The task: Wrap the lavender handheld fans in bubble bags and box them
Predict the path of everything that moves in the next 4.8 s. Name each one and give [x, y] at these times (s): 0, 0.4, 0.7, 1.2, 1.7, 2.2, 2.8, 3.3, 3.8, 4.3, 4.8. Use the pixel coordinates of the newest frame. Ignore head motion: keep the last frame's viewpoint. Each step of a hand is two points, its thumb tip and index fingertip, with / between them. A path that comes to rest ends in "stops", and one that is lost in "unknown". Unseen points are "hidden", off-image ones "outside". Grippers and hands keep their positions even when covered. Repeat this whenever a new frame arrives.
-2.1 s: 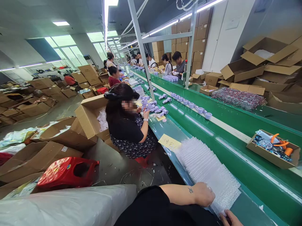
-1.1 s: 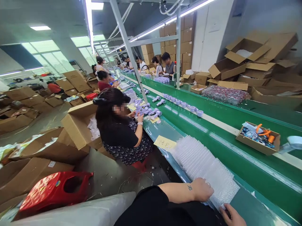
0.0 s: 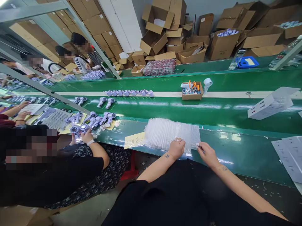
clear bubble bag: [193, 136] [194, 131] [198, 126] [194, 129] [182, 132] [187, 133] [202, 145] [181, 139] [179, 140] [165, 139] [172, 144]
left hand: [184, 143]/[183, 144] [183, 140]/[184, 140] [185, 138]/[182, 138] [184, 139]/[181, 139] [178, 137]/[175, 138] [184, 140]/[181, 141] [195, 157]/[199, 154] [184, 153]/[185, 156] [179, 153]/[180, 153] [166, 153]/[166, 150] [178, 160]/[180, 160]
right hand: [199, 148]/[197, 146] [202, 142]/[203, 140] [213, 129]/[208, 129] [205, 135]/[206, 136] [211, 164]/[207, 163] [212, 160]/[208, 157] [208, 137]/[203, 136] [216, 176]/[203, 167] [203, 162]/[202, 159] [196, 147]/[197, 144] [192, 148]/[187, 140]

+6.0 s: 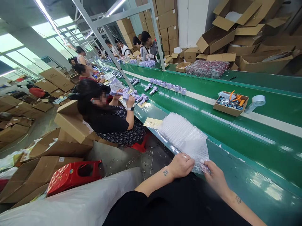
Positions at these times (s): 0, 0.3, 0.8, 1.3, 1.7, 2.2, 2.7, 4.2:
clear bubble bag: [197, 153] [199, 153] [199, 153] [196, 148] [183, 137] [135, 125] [141, 119] [198, 132]
lavender handheld fan: hidden hidden hidden hidden [153, 110] [153, 109] [153, 108] [205, 151]
left hand: [193, 165]/[192, 163] [194, 164]/[195, 163] [192, 164]/[193, 163] [187, 155]/[189, 155] [174, 143]/[177, 143] [131, 130]/[134, 130] [139, 124]/[141, 124] [197, 136]/[197, 137]
right hand: [203, 166]/[200, 164] [205, 169]/[202, 166] [205, 169]/[201, 165] [200, 162]/[198, 158] [185, 153]/[183, 144] unknown

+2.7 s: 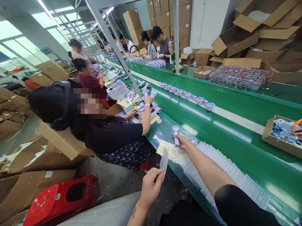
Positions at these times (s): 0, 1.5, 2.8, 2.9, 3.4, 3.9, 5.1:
clear bubble bag: [164, 161] outside outside outside outside outside outside
lavender handheld fan: [176, 136] outside hidden hidden hidden outside hidden
left hand: [162, 174]/[165, 173] outside outside outside outside outside outside
right hand: [174, 134]/[175, 135] outside outside outside outside outside outside

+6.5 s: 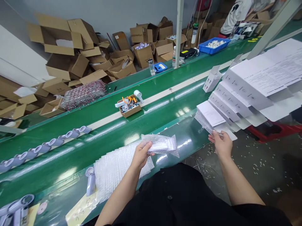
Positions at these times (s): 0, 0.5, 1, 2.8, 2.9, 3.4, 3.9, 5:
clear bubble bag: [160, 145] [156, 137] [159, 138] hidden hidden hidden hidden hidden
lavender handheld fan: [161, 145] [158, 136] [160, 139] hidden hidden hidden hidden hidden
white product box: [213, 121] [172, 137] [174, 137] [174, 98] stops
lavender handheld fan: [91, 180] [91, 180] [91, 180] [81, 184] [78, 181] [159, 149] [155, 165] [159, 162]
clear bubble bag: hidden hidden hidden [145, 157] [145, 157] [145, 157] [146, 150] [145, 144]
left hand: [151, 143]/[151, 142] [148, 135]/[147, 134] [151, 136]/[148, 136] [82, 188]/[83, 192] [81, 185]/[86, 187] [147, 175]/[148, 173] [146, 160]/[148, 160] [151, 161]/[152, 159]
right hand: [213, 131]/[216, 131] [170, 147]/[169, 138] [174, 146]/[174, 135] [152, 137]/[154, 136] [146, 146]/[149, 145] [155, 147]/[156, 144] [152, 164]/[151, 160] [153, 155]/[157, 153]

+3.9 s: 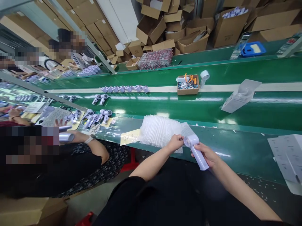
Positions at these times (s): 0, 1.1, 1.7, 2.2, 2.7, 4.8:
lavender handheld fan: [196, 151] [198, 151] [203, 151] [218, 151] [214, 138] hidden
clear bubble bag: [187, 132] [192, 127] [203, 149] [213, 152] [203, 136] hidden
white product box: [282, 162] [282, 162] [282, 162] [282, 162] [281, 155] [216, 96]
left hand: [185, 141]/[185, 141] [193, 145]/[194, 144] [200, 147]/[200, 144] [215, 155]/[216, 148] [201, 125]/[197, 124] [135, 123]/[133, 124]
right hand: [194, 149]/[193, 144] [197, 142]/[201, 143] [207, 148]/[210, 151] [237, 148]/[234, 147] [275, 160]/[285, 166] [196, 120]/[197, 118]

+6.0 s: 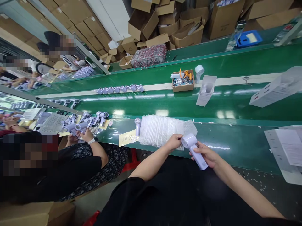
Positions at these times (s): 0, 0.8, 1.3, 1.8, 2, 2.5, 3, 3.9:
lavender handheld fan: [194, 151] [198, 155] [197, 147] [193, 144] [194, 148] [198, 139] [211, 144] [219, 126]
clear bubble bag: [189, 130] [185, 123] [188, 121] [192, 127] [187, 129] [200, 139] [207, 144] [210, 124]
left hand: [186, 140]/[186, 141] [186, 143]/[190, 142] [196, 140]/[195, 135] unknown
right hand: [195, 150]/[191, 142] [196, 147]/[198, 139] [194, 143]/[198, 137] [195, 141]/[200, 138] [194, 140]/[197, 140] [212, 141]/[212, 141] [243, 140]/[247, 140] unknown

